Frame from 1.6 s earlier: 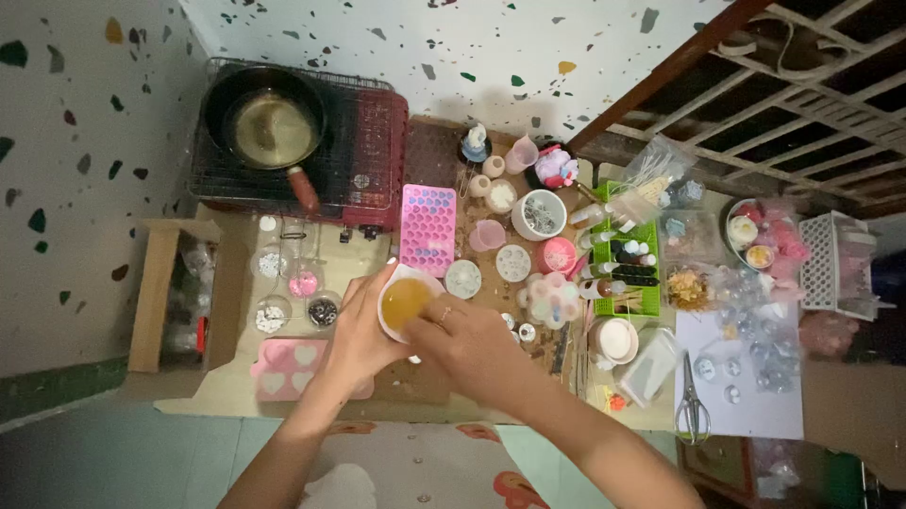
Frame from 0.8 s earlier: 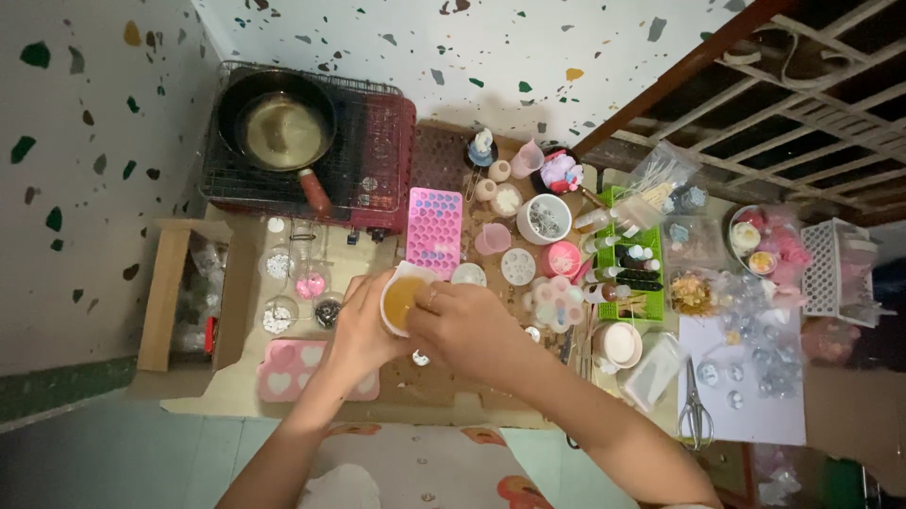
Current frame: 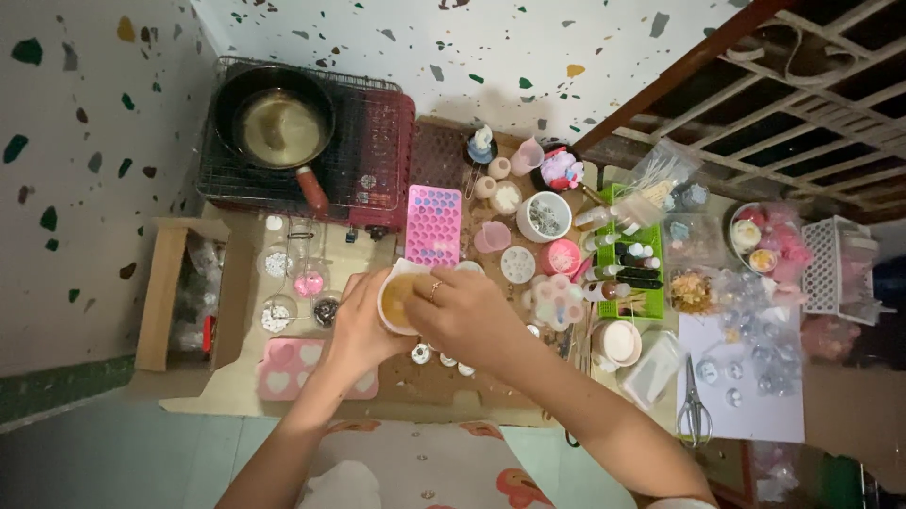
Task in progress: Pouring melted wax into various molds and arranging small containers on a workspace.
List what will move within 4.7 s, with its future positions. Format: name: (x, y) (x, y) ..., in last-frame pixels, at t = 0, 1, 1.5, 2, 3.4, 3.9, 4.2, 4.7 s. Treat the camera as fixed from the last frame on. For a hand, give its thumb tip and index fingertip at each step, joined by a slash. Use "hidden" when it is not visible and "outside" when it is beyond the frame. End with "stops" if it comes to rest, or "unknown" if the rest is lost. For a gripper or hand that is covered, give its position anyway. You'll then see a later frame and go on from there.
right hand: (410, 306)/(416, 306) (407, 315)/(422, 320) (405, 326)/(425, 328) (404, 324)/(424, 328) (402, 325)/(427, 324) (404, 315)/(430, 321) (405, 304)/(417, 309) (407, 293)/(425, 299)

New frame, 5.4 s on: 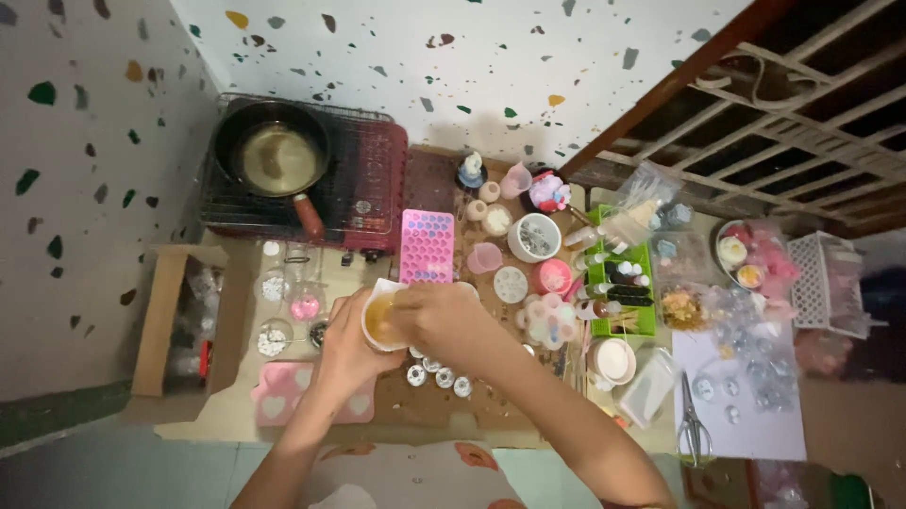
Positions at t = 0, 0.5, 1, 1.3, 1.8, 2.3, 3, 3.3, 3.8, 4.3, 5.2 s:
translucent plastic measuring jug: (385, 315) (381, 315) (385, 311) (387, 306) (402, 307) (406, 312) (423, 311) (426, 310) (478, 302) (513, 295) (511, 294)
small white bowl: hidden hidden hidden hidden hidden hidden hidden (424, 330) (380, 308) (363, 307) (359, 303)
thin metal stirring spatula: hidden hidden (400, 318) (428, 350) (480, 298) (506, 271) (502, 257) (502, 257) (502, 257) (502, 257) hidden
left hand: (401, 346)/(379, 291) (399, 348)/(375, 292) (392, 352)/(366, 283) (392, 346)/(369, 282) (408, 340)/(388, 283) (415, 338)/(390, 287) (448, 337)/(411, 288) (443, 340)/(408, 286) (398, 327)/(357, 283) (380, 321)/(346, 288) (375, 320)/(344, 282)
right hand: (400, 322)/(419, 332) (391, 333)/(408, 341) (434, 369)/(426, 343) (468, 410)/(461, 392) (564, 288)/(559, 302) (503, 271)/(522, 254) (427, 336)/(440, 314) (441, 336)/(445, 319) (500, 322)/(505, 314) (522, 302)/(526, 299) (524, 293)/(528, 299)

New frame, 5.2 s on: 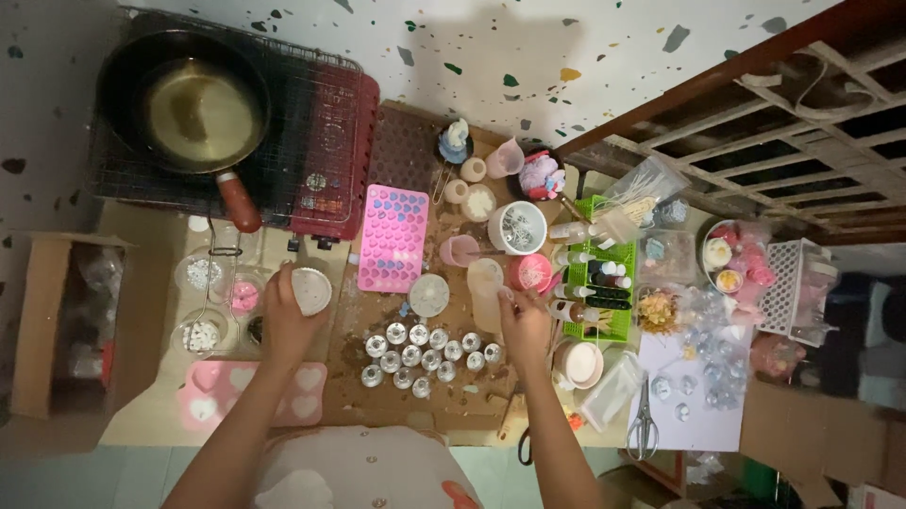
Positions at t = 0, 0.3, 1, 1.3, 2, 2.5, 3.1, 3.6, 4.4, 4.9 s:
translucent plastic measuring jug: (486, 291) (486, 291) (487, 290) (483, 288) (486, 285) (481, 285) (432, 287) (296, 284) (326, 287) (326, 287)
small white bowl: (309, 290) (309, 290) (314, 298) (321, 320) (312, 286) stops
left hand: (328, 308)/(291, 264) (326, 310)/(292, 263) (335, 320)/(292, 276) (340, 340)/(295, 298) (332, 295)/(293, 260) (342, 332)/(313, 295) (211, 289)/(204, 282) (138, 359)/(169, 385) (383, 321)/(368, 276) (448, 326)/(438, 302)
right hand: (500, 293)/(503, 298) (505, 295)/(509, 299) (508, 293)/(515, 306) (506, 291)/(509, 292) (513, 287)/(514, 284) (500, 278)/(504, 285) (463, 287)/(468, 288) (324, 285)/(323, 274) (570, 323)/(590, 304) (630, 276)/(635, 271)

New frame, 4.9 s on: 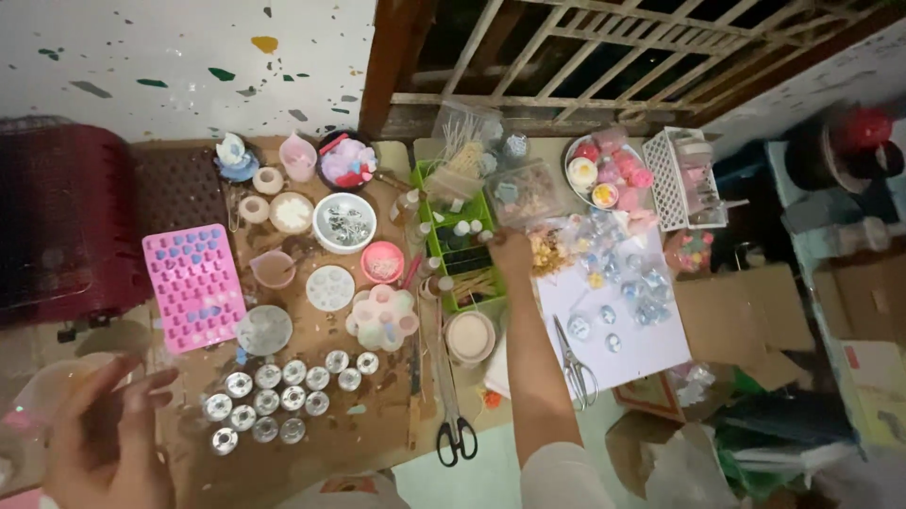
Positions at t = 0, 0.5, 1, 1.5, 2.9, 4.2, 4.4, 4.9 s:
pink pigment bottle: hidden hidden (416, 343) (374, 368) hidden hidden hidden hidden
white bottle cap: (486, 236) (468, 267) (443, 311) (408, 338) (493, 239) stops
left hand: (138, 400)/(114, 375) (254, 385)/(246, 351) (430, 389)/(401, 324) (365, 383)/(364, 351) (296, 379)/(301, 389) (280, 381)/(243, 350) (269, 381)/(229, 352) (254, 388)/(221, 357)
right hand: (492, 242)/(497, 235) (486, 232)/(504, 220) (446, 331)/(441, 309) (408, 401)/(396, 330) (489, 240)/(501, 232) (475, 265)/(483, 259) (475, 263)/(480, 257) (500, 251)/(502, 243)

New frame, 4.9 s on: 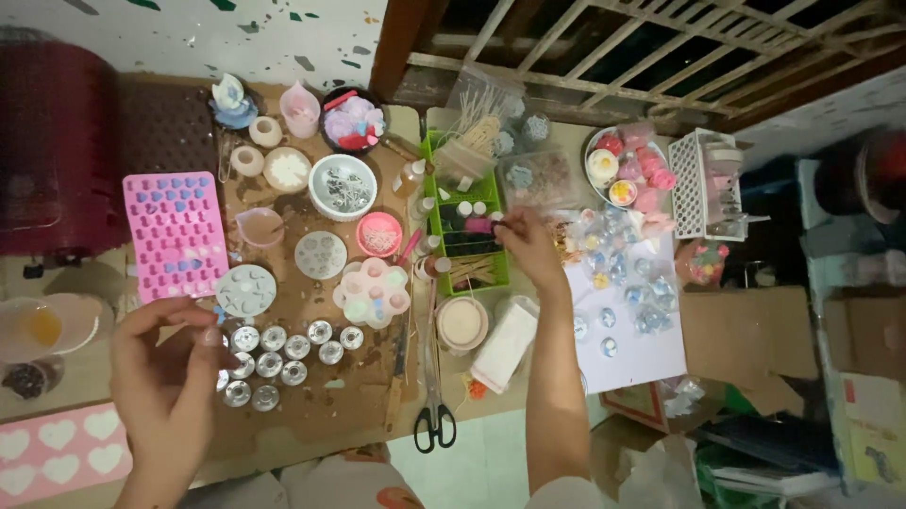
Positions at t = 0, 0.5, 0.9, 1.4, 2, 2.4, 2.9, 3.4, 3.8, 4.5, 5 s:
red dye dropper bottle: (478, 225) (395, 305) (295, 354) (198, 355) (209, 305) (200, 232) (237, 214) (215, 209) (247, 264) (374, 294) (476, 241)
black bottle cap: (497, 226) (426, 272) (336, 330) (262, 342) (266, 299) (353, 251) (353, 255) (340, 260) (273, 271) (402, 293) hidden
left hand: (215, 342)/(182, 306) (247, 336)/(244, 303) (295, 386)/(276, 344) (201, 370)/(193, 339) (179, 324)/(198, 282) (216, 241)/(206, 231) (247, 225)/(237, 222) (229, 214)/(223, 220) (224, 248)/(231, 264) (369, 311)/(377, 276) (303, 258)/(296, 221)
right hand: (500, 230)/(503, 221) (425, 298)/(431, 283) (331, 300)/(332, 345) (253, 348)/(252, 346) (263, 310)/(266, 295) (348, 257)/(361, 241) (342, 262)/(358, 247) (333, 270)/(342, 251) (273, 286)/(272, 265) (409, 287)/(408, 279) (469, 239)/(478, 232)

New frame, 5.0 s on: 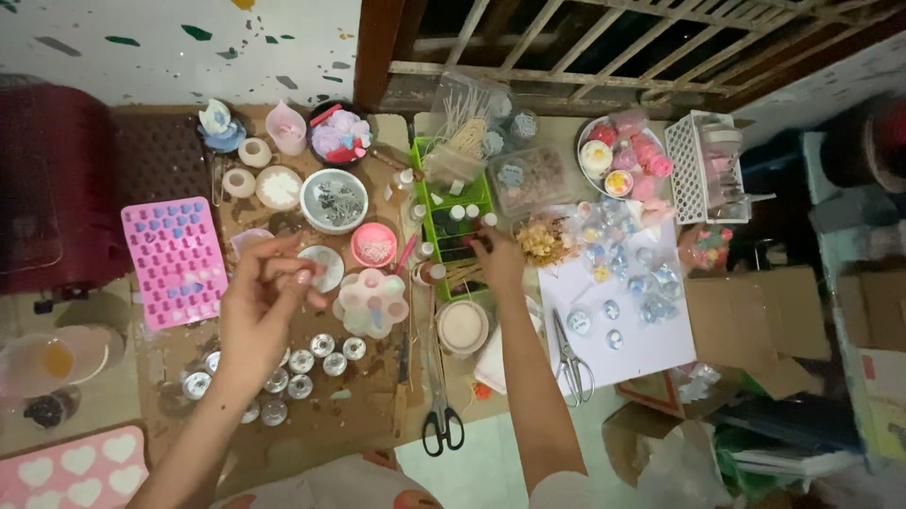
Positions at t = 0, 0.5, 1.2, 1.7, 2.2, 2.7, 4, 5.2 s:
thin metal stirring spatula: (276, 242) (276, 242) (276, 242) (276, 242) (265, 243) (269, 275) (232, 298) (255, 247)
pink pigment bottle: hidden hidden (248, 326) (119, 315) (90, 296) (129, 285) (159, 298) (119, 298)
white bottle cap: (488, 219) (502, 210) (297, 311) (275, 313) (259, 314) stops
left hand: (303, 275)/(294, 240) (310, 275)/(304, 260) (255, 331)/(267, 301) (83, 299)/(129, 309) (59, 317)/(77, 277) (104, 301)/(116, 267) (130, 307)/(152, 272) (73, 312)/(100, 280)
right hand: (470, 242)/(478, 236) (485, 217)/(504, 214) (270, 341)/(262, 289) (252, 308)/(245, 289) (237, 239)/(249, 233) (267, 309)/(247, 296) (214, 303)/(208, 299) (241, 249)/(241, 246)

